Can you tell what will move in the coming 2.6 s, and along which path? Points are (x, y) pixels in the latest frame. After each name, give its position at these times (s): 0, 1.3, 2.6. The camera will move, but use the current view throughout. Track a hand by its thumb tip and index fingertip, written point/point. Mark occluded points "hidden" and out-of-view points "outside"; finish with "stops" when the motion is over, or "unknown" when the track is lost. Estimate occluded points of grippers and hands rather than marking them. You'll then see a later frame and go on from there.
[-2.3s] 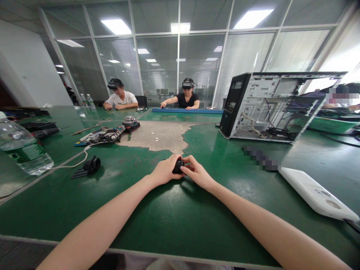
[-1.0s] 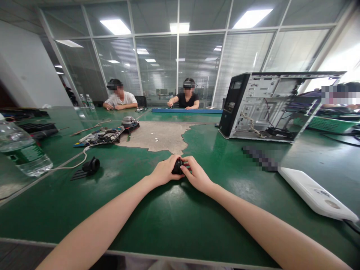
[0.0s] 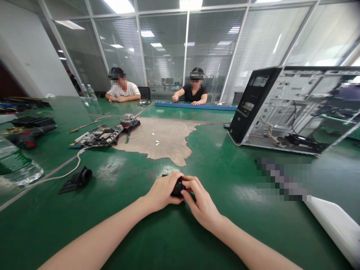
right hand: (186, 193)/(182, 188) (187, 190)/(183, 181) (187, 192)/(183, 177)

